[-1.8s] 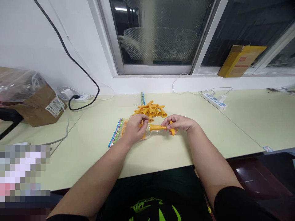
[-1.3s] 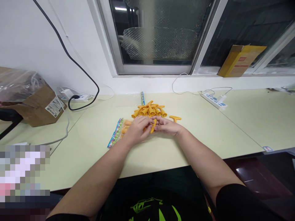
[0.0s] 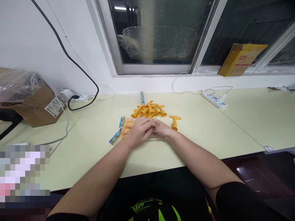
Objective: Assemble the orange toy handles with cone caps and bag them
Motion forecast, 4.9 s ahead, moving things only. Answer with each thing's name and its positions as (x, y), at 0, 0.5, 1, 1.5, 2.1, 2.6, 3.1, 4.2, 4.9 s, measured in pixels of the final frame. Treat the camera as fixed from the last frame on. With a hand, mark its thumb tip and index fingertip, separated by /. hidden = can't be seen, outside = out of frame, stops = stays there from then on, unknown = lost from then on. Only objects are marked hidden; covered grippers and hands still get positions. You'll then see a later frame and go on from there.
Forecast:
clear plastic bag with colorful header: (126, 131) (123, 131) (133, 142) (140, 123) (151, 127) (153, 127) (161, 127) (218, 116) (218, 116)
clear plastic bag with colorful header: (130, 99) (130, 99) (130, 99) (130, 99) (130, 99) (130, 99) (130, 99) (130, 99) (116, 103)
left hand: (152, 128)/(156, 129) (147, 122)/(147, 118) (142, 129)/(141, 131) (132, 107)/(128, 113) (141, 115)/(140, 114) (136, 110)/(138, 112) (132, 113)/(130, 110) (114, 130)/(113, 122) (116, 116)/(117, 117)
right hand: (147, 132)/(148, 130) (148, 132)/(144, 127) (151, 129)/(150, 130) (163, 111)/(156, 109) (162, 110)/(157, 118) (169, 104)/(163, 112) (171, 107)/(168, 111) (220, 131)/(224, 131) (188, 135)/(188, 133)

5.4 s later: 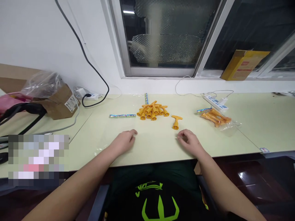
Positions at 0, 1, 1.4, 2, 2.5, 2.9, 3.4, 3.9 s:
clear plastic bag with colorful header: (118, 132) (136, 133) (138, 129) (140, 130) (129, 131) (120, 142) (134, 136) (142, 144)
orange toy handle with cone: (176, 122) (177, 115) (177, 120) stops
left hand: (134, 138)/(138, 135) (150, 131)/(157, 132) (153, 130)/(155, 133) (152, 130)/(154, 128) (137, 156)/(142, 135) (124, 159)/(130, 159) (144, 117)/(144, 120) (153, 133)/(158, 135)
right hand: (179, 138)/(179, 137) (179, 115)/(174, 115) (180, 121)/(177, 119) (160, 131)/(154, 127) (157, 135)/(151, 132) (157, 134)/(153, 131) (159, 130)/(154, 123) (160, 137)/(161, 135)

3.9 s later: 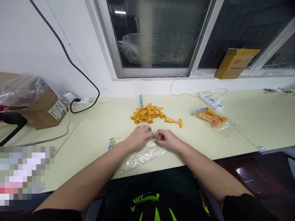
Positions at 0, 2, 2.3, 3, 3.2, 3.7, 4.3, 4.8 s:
clear plastic bag with colorful header: (136, 153) (139, 141) (139, 140) (137, 138) (136, 139) (139, 135) (137, 135) (136, 136)
right hand: (157, 142)/(157, 140) (164, 139)/(153, 136) (162, 138)/(149, 134) (157, 146)/(150, 134) (157, 142)/(151, 139) (152, 142)/(145, 136) (153, 137)/(150, 136) (178, 125)/(176, 121)

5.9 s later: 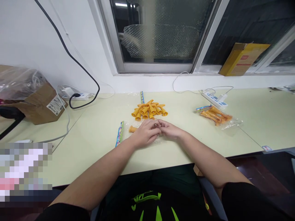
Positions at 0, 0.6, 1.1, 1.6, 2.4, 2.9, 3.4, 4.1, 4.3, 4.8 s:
orange toy handle with cone: (136, 130) (136, 130) (136, 124) (138, 124) (139, 131) (138, 130) (136, 129) (136, 129) (130, 128) (130, 128)
orange toy handle with cone: hidden hidden hidden hidden (163, 110) (163, 110) (164, 111) (170, 127) (167, 124) (159, 125)
left hand: (157, 133)/(160, 135) (161, 137)/(163, 138) (160, 137)/(163, 138) (160, 137)/(164, 137) (140, 123)/(141, 115) (140, 124)/(141, 120) (137, 122)/(141, 119) (155, 135)/(160, 135) (156, 134)/(157, 135) (156, 133)/(154, 136)
right hand: (155, 130)/(154, 126) (151, 142)/(147, 135) (150, 140)/(144, 132) (153, 138)/(146, 127) (154, 138)/(146, 137) (158, 129)/(153, 129) (165, 119)/(162, 117) (177, 127)/(173, 125) (174, 125)/(172, 123) (164, 126)/(164, 124)

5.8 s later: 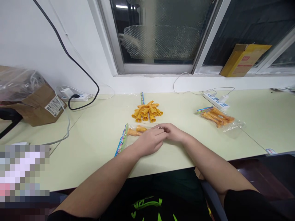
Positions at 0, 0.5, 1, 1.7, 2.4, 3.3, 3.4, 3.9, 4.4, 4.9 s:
orange toy handle with cone: (144, 130) (144, 125) (140, 123) (140, 124) (140, 124) (140, 124) (140, 124) (140, 124) (143, 125) (143, 124)
orange toy handle with cone: hidden hidden (153, 106) (153, 106) (155, 105) (160, 129) (160, 129) (156, 126) (139, 136) (137, 134)
left hand: (162, 139)/(167, 140) (161, 142)/(166, 144) (160, 138)/(162, 139) (160, 137)/(158, 136) (157, 135)/(153, 137) (157, 134)/(160, 134) (157, 134)/(160, 134) (157, 132)/(160, 132) (161, 137)/(163, 138) (163, 138)/(165, 138)
right hand: (160, 137)/(154, 131) (161, 137)/(156, 134) (159, 143)/(152, 137) (158, 109)/(153, 108) (157, 107)/(162, 98) (161, 130)/(157, 125) (161, 131)/(157, 124) (157, 129)/(159, 127) (159, 135)/(157, 129) (161, 141)/(156, 140)

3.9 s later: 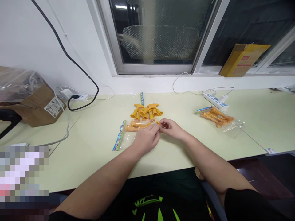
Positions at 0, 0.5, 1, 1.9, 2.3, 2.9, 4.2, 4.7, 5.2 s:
clear plastic bag with colorful header: (137, 134) (139, 135) (140, 135) (143, 134) stops
orange toy handle with cone: (133, 129) (137, 130) (138, 129) (143, 129) (143, 129) (143, 129) (139, 130) stops
orange toy handle with cone: (140, 125) (143, 125) (142, 125) (147, 124) (147, 124) (148, 124) (144, 125) stops
orange toy handle with cone: (156, 126) (139, 136) (136, 134) (140, 134) (141, 134) (142, 134) (139, 136) (141, 135) (141, 137)
orange toy handle with cone: hidden hidden (145, 112) (145, 112) (145, 112) (156, 111) (162, 128) (155, 129) (151, 130)
left hand: (157, 133)/(160, 132) (161, 137)/(163, 138) (163, 139)/(165, 138) (142, 119)/(145, 118) (142, 120)/(145, 118) (144, 118)/(147, 119) (137, 127)/(130, 123) (138, 129)/(132, 123) (139, 127)/(133, 124)
right hand: (157, 130)/(159, 127) (158, 135)/(157, 129) (160, 141)/(156, 140) (161, 128)/(159, 128) (161, 129)/(159, 129) (170, 113)/(167, 108) (165, 120)/(165, 120) (164, 128)/(162, 127) (161, 128)/(159, 130)

